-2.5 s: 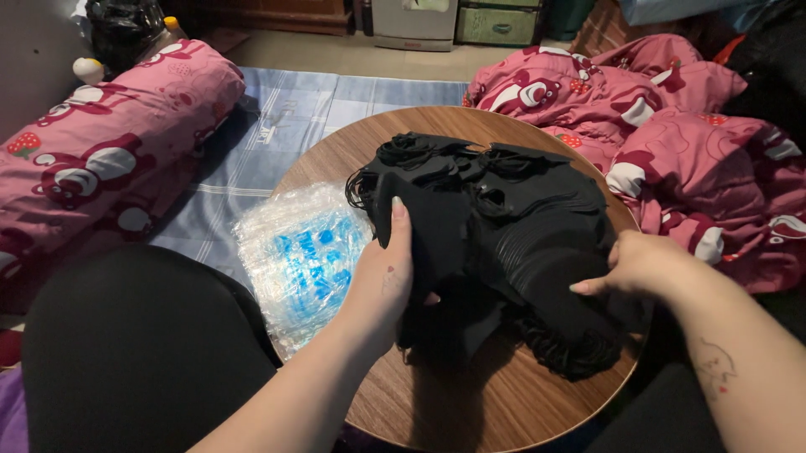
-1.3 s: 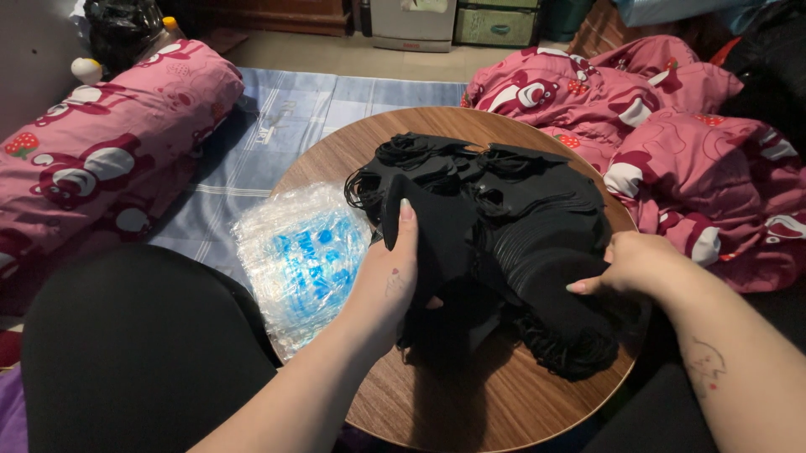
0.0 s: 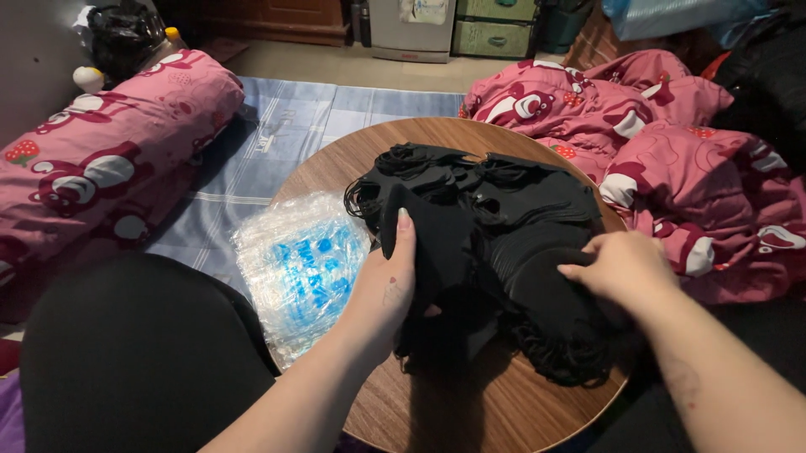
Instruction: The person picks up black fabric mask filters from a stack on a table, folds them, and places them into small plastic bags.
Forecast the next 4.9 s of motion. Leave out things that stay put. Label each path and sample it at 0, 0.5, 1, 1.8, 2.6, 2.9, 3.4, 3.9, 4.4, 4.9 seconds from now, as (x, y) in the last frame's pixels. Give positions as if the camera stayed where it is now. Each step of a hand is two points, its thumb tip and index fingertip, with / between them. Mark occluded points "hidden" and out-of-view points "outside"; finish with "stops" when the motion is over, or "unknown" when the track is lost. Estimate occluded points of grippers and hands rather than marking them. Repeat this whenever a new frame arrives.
bunch of black fabric masks: (431, 248) (435, 256) (464, 268) (464, 268) (439, 249) (426, 246) (428, 249) (427, 248) (432, 254) (465, 261)
black fabric mask: (564, 296) (543, 256) (479, 268) hidden hidden hidden hidden hidden hidden hidden
black fabric mask: hidden hidden hidden hidden hidden (563, 301) (557, 299) (556, 298) (528, 256) (477, 261)
left hand: (401, 214)/(431, 246) (411, 217)/(455, 257) (453, 224)/(489, 280) (476, 273)/(481, 291) (410, 204)/(427, 247) (395, 197)/(415, 241) (400, 211)/(431, 240) (399, 211)/(427, 236) (411, 218)/(450, 256) (472, 254)/(482, 287)
right hand: (569, 273)/(589, 265) (553, 196)/(555, 182) (481, 233)/(476, 203) (455, 250)/(440, 201) (513, 263)/(502, 220) (539, 266)/(549, 226) (556, 283)/(592, 257) (563, 273)/(582, 253) (552, 205)/(539, 193) (491, 235)/(486, 211)

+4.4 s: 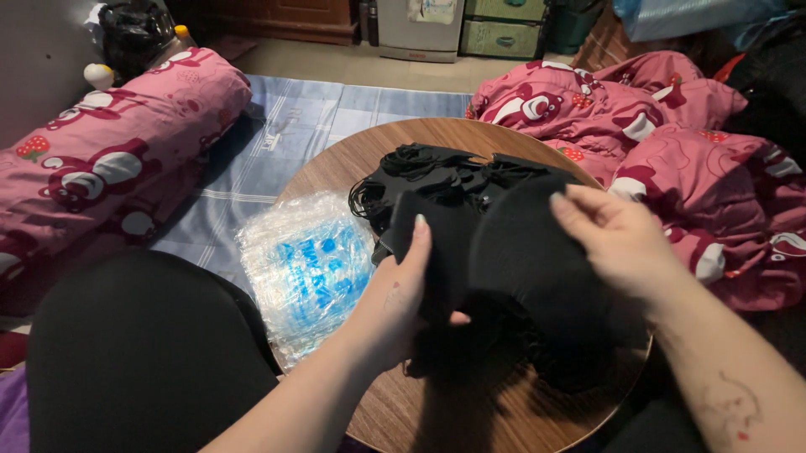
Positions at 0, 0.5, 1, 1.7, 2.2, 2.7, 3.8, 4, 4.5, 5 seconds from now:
bunch of black fabric masks: (438, 254) (472, 263) (475, 264) (472, 280) (465, 259) (436, 249) (438, 252) (439, 253) (444, 262) (477, 269)
black fabric mask: (535, 258) (484, 263) (484, 268) hidden hidden hidden hidden hidden hidden hidden
black fabric mask: hidden hidden hidden hidden hidden (568, 306) (569, 296) (573, 261) (497, 264) (487, 271)
left hand: (418, 218)/(456, 257) (479, 256)/(489, 289) (477, 266)/(480, 298) (477, 287)/(471, 312) (446, 229)/(458, 280) (409, 211)/(436, 247) (408, 213)/(437, 249) (409, 216)/(441, 248) (450, 229)/(480, 273) (473, 246)/(494, 283)
right hand: (561, 207)/(548, 195) (498, 237)/(493, 212) (494, 238)/(488, 223) (463, 270)/(452, 236) (510, 284)/(504, 201) (588, 297)/(612, 248) (578, 253)/(585, 247) (601, 197)/(591, 194) (504, 224)/(498, 203) (492, 232)/(485, 217)

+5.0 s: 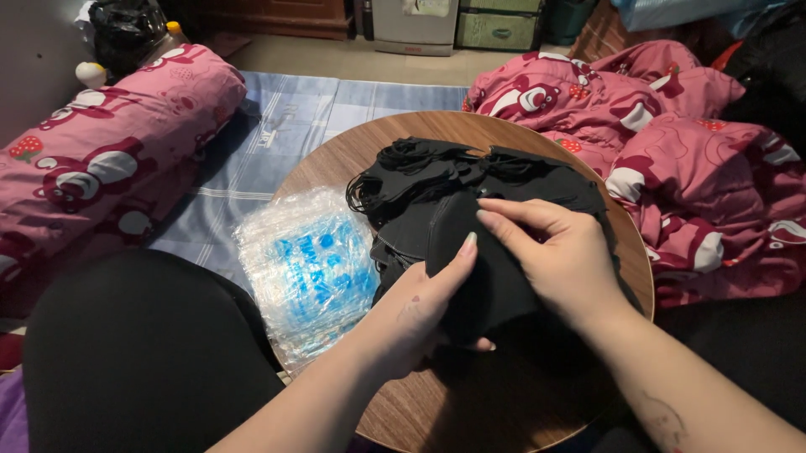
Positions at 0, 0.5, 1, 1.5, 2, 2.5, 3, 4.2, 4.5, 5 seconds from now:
bunch of black fabric masks: (476, 262) (475, 264) (469, 268) (466, 264) (431, 243) (430, 243) (433, 244) (433, 251) (442, 259) (473, 263)
black fabric mask: hidden hidden hidden hidden hidden (566, 301) (564, 299) (498, 243) (486, 253) (480, 266)
left hand: (471, 239)/(493, 276) (474, 253)/(484, 285) (477, 280)/(472, 300) (454, 234)/(468, 281) (396, 200)/(424, 236) (399, 207)/(430, 246) (400, 205)/(432, 240) (423, 208)/(471, 248) (458, 226)/(478, 252) (487, 257)/(482, 269)
right hand: (490, 225)/(483, 210) (488, 228)/(481, 213) (449, 258)/(443, 231) (465, 255)/(468, 195) (550, 270)/(568, 242) (567, 306)/(600, 258) (573, 284)/(590, 266) (519, 213)/(526, 212) (508, 218)/(509, 203) (497, 226)/(494, 215)

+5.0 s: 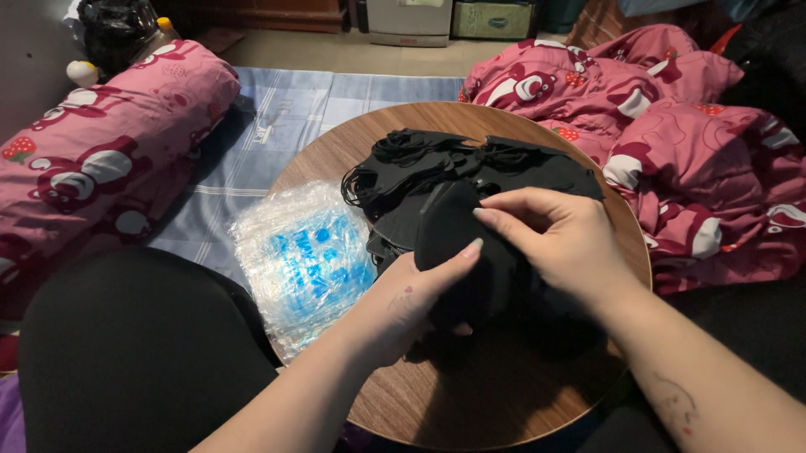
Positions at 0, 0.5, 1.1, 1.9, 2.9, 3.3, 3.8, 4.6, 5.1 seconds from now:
bunch of black fabric masks: (466, 254) (469, 255) (462, 261) (458, 250) (433, 239) stops
left hand: (479, 248)/(476, 261) (477, 252)/(477, 270) (474, 268)/(471, 296) (437, 206)/(456, 256) (400, 200)/(431, 234) (403, 202)/(432, 233) (409, 192)/(424, 236) stops
right hand: (490, 217)/(487, 206) (487, 222)/(488, 215) (460, 245)/(447, 220) (503, 260)/(486, 208) (563, 291)/(597, 250) (561, 289)/(597, 252) (556, 285)/(561, 253) (561, 283)/(552, 242) (563, 281)/(552, 240)

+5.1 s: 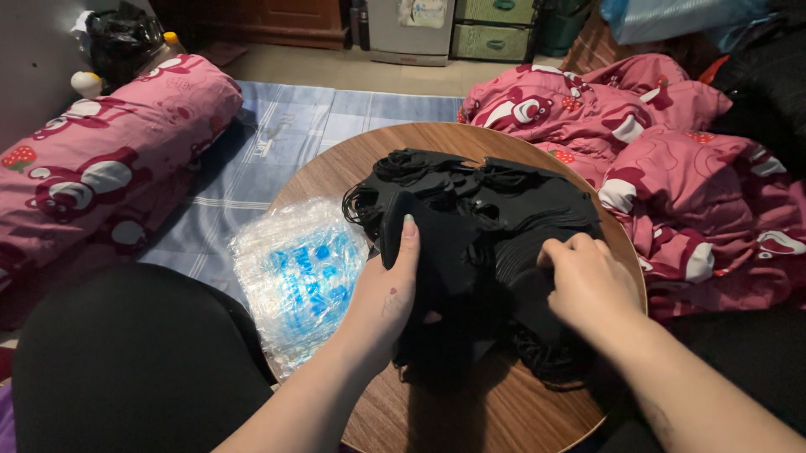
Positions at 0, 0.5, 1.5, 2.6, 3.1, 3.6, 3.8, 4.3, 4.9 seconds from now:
bunch of black fabric masks: (436, 258) (435, 257) (459, 271) (465, 271) (465, 274) (465, 273) (462, 281) (460, 284) (460, 260)
black fabric mask: (552, 302) (545, 295) (513, 300) (475, 275) (473, 278) (473, 276) hidden hidden hidden
left hand: (411, 210)/(424, 253) (410, 211)/(420, 255) (465, 263)/(469, 286) (469, 263)/(486, 286) (473, 265)/(483, 290) (466, 268)/(473, 293) (471, 290)/(474, 299) (458, 286)/(460, 303) (457, 287)/(455, 279)
right hand: (559, 299)/(548, 257) (555, 302)/(552, 274) (509, 260)/(505, 249) (486, 243)/(476, 224) (486, 245)/(476, 225) (481, 245)/(477, 222) (453, 262)/(450, 209) (439, 275)/(438, 217) (450, 261)/(453, 219)

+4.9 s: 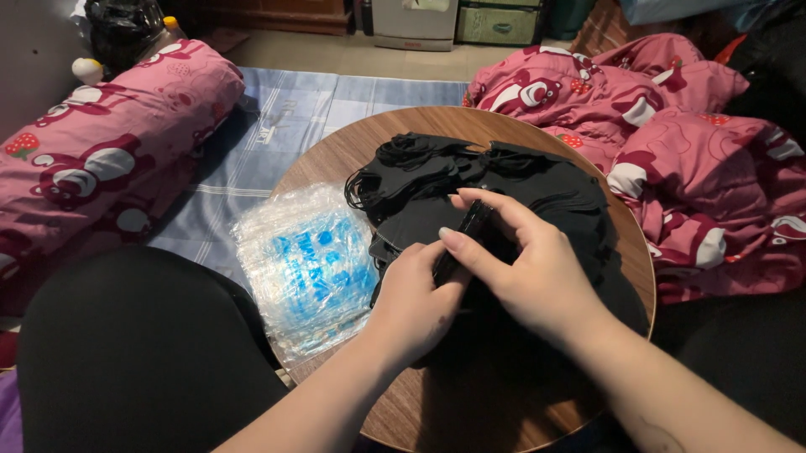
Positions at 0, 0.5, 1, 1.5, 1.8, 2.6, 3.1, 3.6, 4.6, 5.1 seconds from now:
bunch of black fabric masks: (466, 245) (467, 247) (467, 247) (467, 248) (467, 248) (471, 245) (469, 239) (492, 282) (506, 249) (506, 258)
left hand: (462, 273)/(461, 265) (463, 273)/(462, 269) (463, 270)/(461, 271) (464, 268)/(462, 271) (462, 270)/(464, 268) (461, 256)/(462, 275) (457, 243)/(451, 260) (480, 276)/(465, 313) (292, 234)/(263, 242) (295, 218)/(277, 242)
right hand: (456, 246)/(459, 202) (456, 250)/(454, 205) (457, 251)/(455, 206) (457, 251)/(453, 206) (457, 253)/(455, 206) (472, 271)/(472, 197) (497, 284)/(484, 238) (491, 277)/(470, 234) (517, 206)/(509, 208) (516, 218)/(507, 219)

